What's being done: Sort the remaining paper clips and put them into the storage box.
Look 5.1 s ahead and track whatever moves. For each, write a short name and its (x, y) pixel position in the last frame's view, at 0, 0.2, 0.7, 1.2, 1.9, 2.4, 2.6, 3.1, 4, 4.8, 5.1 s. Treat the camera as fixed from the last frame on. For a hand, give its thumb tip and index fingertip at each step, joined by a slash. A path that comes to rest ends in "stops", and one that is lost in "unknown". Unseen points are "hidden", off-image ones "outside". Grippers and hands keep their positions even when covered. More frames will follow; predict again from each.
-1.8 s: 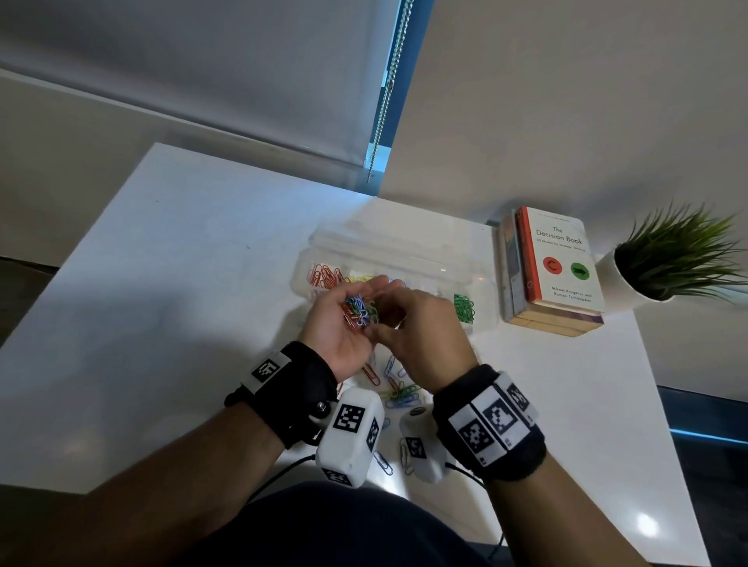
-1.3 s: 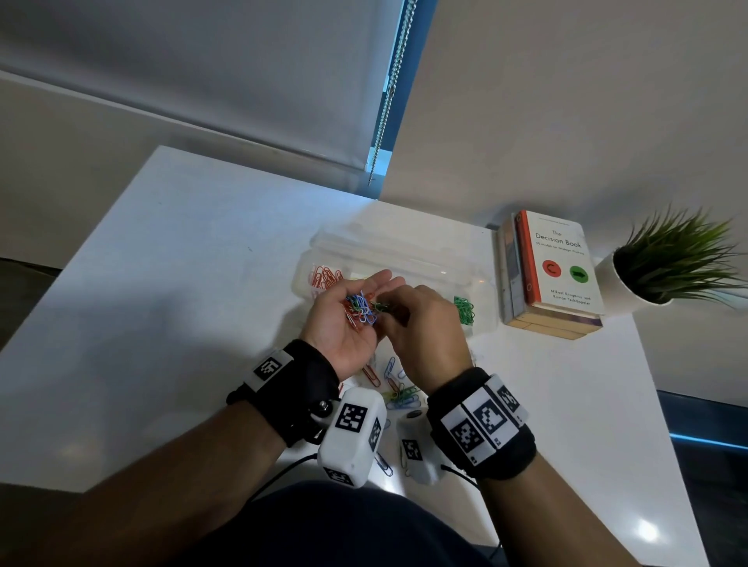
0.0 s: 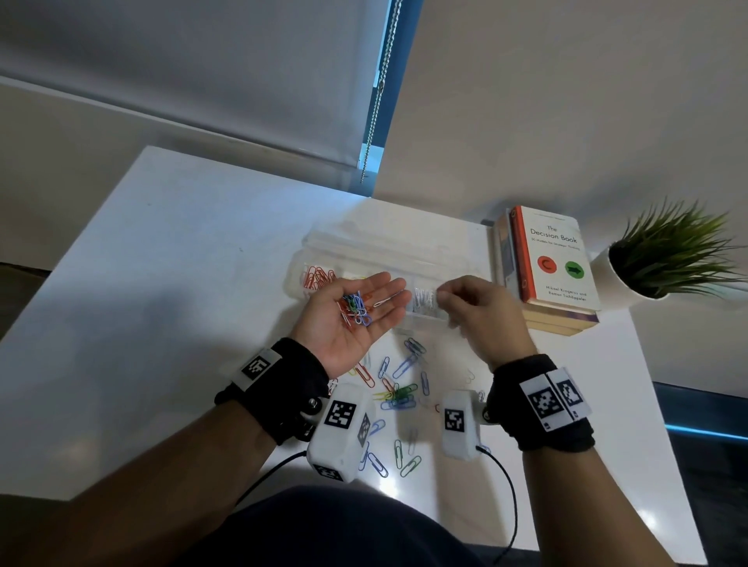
bunch of mixed-colour paper clips: (354, 309) (352, 308) (347, 312) (339, 305) (351, 303) (337, 323) (341, 333) (331, 324) (339, 323) (308, 309) (317, 310)
small white paper clip: (382, 302) (386, 302) (404, 293) (430, 292) hidden hidden hidden hidden hidden hidden hidden
left hand: (368, 283)/(393, 278) (364, 282)/(390, 279) (362, 284)/(382, 278) (351, 275)/(369, 269) (349, 263)/(378, 266) (345, 288)/(367, 294) (358, 305)/(371, 313) (348, 296)/(366, 302) (342, 272)/(374, 295) (289, 264)/(344, 282) (298, 261)/(354, 281)
right hand: (442, 294)/(438, 299) (401, 295)/(389, 310) (412, 290)/(415, 304) (440, 284)/(437, 291) (364, 315)/(370, 313) (377, 321)/(391, 323) (379, 327)/(391, 323) (413, 303)/(413, 308) (359, 305)/(354, 300) (451, 274)/(449, 272) (435, 283)/(433, 286)

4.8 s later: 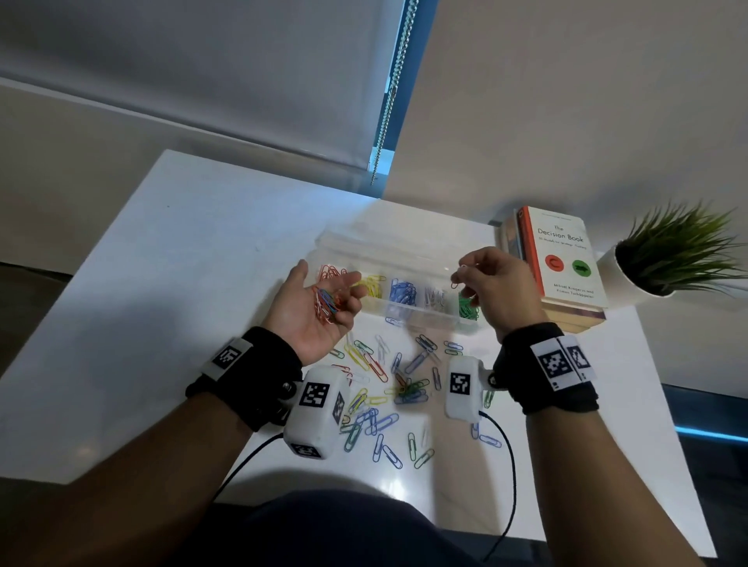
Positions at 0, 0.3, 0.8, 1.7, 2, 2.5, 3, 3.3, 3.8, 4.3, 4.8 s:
bunch of mixed-colour paper clips: (325, 305) (334, 306) (344, 305) (337, 305) (340, 307) (345, 315) (370, 314) (370, 314) (369, 308) (370, 309) (359, 311)
green paper clip: hidden hidden hidden hidden hidden hidden (462, 283) (483, 292) hidden hidden hidden
left hand: (307, 262)/(360, 279) (315, 258)/(369, 277) (346, 275)/(381, 273) (345, 266)/(376, 276) (335, 257)/(379, 281) (360, 276)/(390, 294) (379, 280)/(415, 297) (379, 278)/(414, 291) (371, 273)/(409, 282) (373, 275)/(409, 282) (357, 267)/(401, 283)
right hand: (463, 271)/(461, 269) (446, 280)/(444, 283) (353, 322)/(360, 314) (357, 294)/(343, 286) (353, 298)/(339, 292) (372, 292)/(374, 297) (468, 283)/(471, 275) (489, 284)/(483, 284) (411, 297)/(410, 292) (392, 313)/(389, 302) (406, 308)/(401, 314)

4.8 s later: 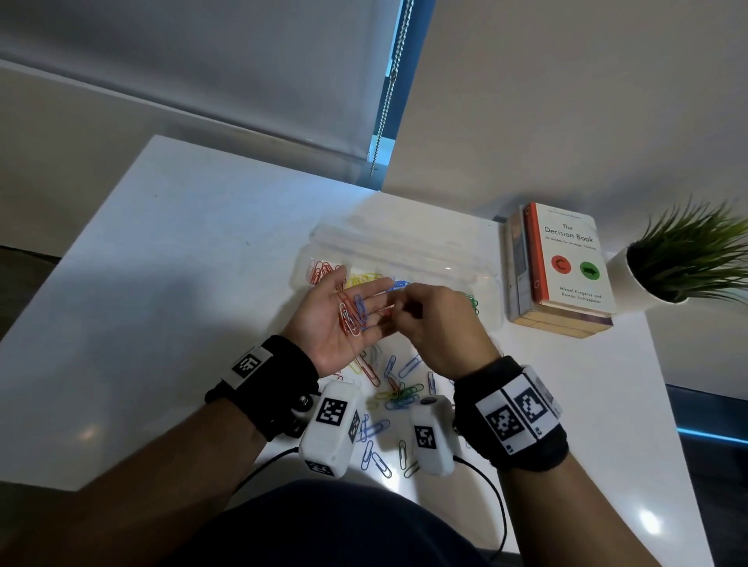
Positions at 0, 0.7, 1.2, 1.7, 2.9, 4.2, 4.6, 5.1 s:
bunch of mixed-colour paper clips: (351, 312) (317, 320) (325, 322) (324, 309) (294, 287) (303, 294) (335, 306) (339, 309)
left hand: (349, 266)/(395, 284) (296, 265)/(360, 299) (305, 258)/(372, 285) (289, 253)/(358, 268) (258, 247)/(316, 247) (279, 254)/(321, 250) (311, 263)/(361, 270) (333, 272)/(364, 272)
right hand: (399, 311)/(394, 317) (340, 257)/(333, 256) (336, 291)/(331, 284) (341, 317)/(338, 316) (306, 301)/(306, 301) (323, 278)/(334, 270) (340, 321)/(341, 323) (414, 307)/(419, 317)

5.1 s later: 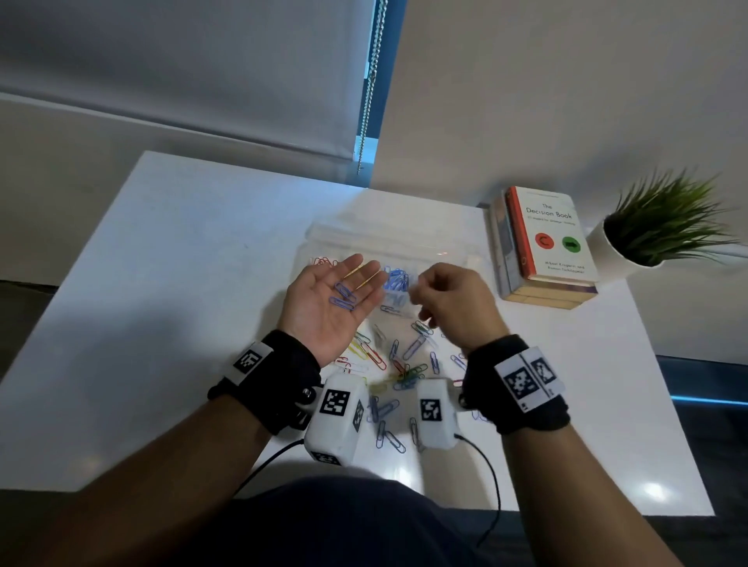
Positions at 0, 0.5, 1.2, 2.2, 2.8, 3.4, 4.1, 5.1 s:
bunch of mixed-colour paper clips: (342, 297) (342, 285) (366, 286) hidden hidden hidden hidden hidden
bunch of mostly blue paper clips: hidden hidden hidden (376, 362) (356, 361) (348, 357) (356, 348) (337, 303)
left hand: (333, 263)/(363, 260) (331, 251)/(363, 250) (337, 244)/(384, 259) (334, 366)/(329, 334) (344, 364)/(359, 344) (335, 356)/(347, 330) (338, 323)/(349, 320) (343, 266)/(367, 262)
right hand: (412, 289)/(418, 298) (431, 263)/(437, 272) (369, 290)/(367, 281) (414, 361)/(445, 358) (365, 363)/(360, 357) (358, 398)/(345, 356) (380, 352)/(374, 354) (378, 280)/(348, 262)

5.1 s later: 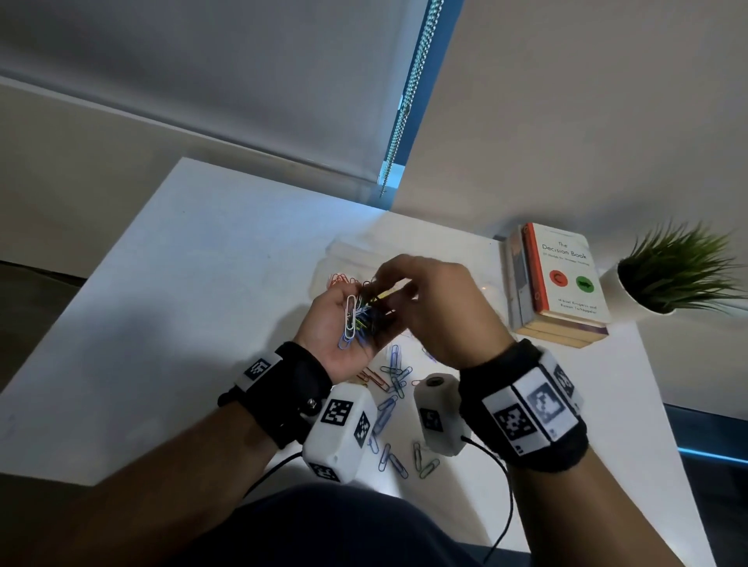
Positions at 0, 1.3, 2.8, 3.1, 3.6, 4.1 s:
bunch of mostly blue paper clips: (356, 320) (336, 317) (328, 322) (338, 321) (347, 322) (346, 316)
large white paper clip: (349, 316) (322, 320) (315, 320) (330, 324) (341, 323) (338, 316)
left hand: (365, 285)/(390, 283) (340, 288)/(374, 287) (334, 293)/(359, 288) (351, 290)/(370, 287) (361, 293)/(383, 293) (355, 285)/(386, 279)
right hand: (399, 302)/(373, 282) (393, 271)/(389, 275) (341, 292)/(343, 286) (352, 299)/(347, 293) (363, 304)/(362, 299) (388, 325)/(375, 315)

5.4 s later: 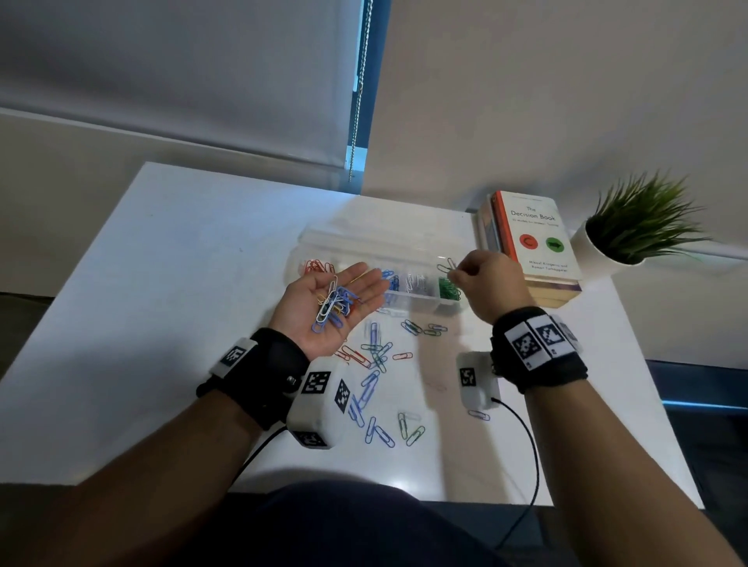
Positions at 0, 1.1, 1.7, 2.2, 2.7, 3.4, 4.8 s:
bunch of mostly blue paper clips: (334, 306) (326, 305) (315, 292) (308, 297) (264, 301) (294, 303) (321, 301)
large white paper clip: (326, 306) (321, 304) (311, 292) (304, 298) (261, 301) (294, 301) (426, 255)
left hand: (338, 276)/(370, 269) (333, 274)/(363, 268) (322, 258)/(352, 252) (311, 266)/(337, 258) (263, 266)/(291, 252) (303, 262)/(314, 259) (329, 259)/(361, 258)
right hand: (452, 270)/(458, 277) (367, 262)/(367, 265) (394, 249)/(395, 244) (334, 301)/(333, 294) (328, 251)/(325, 256) (311, 299)/(297, 293) (420, 266)/(432, 271)

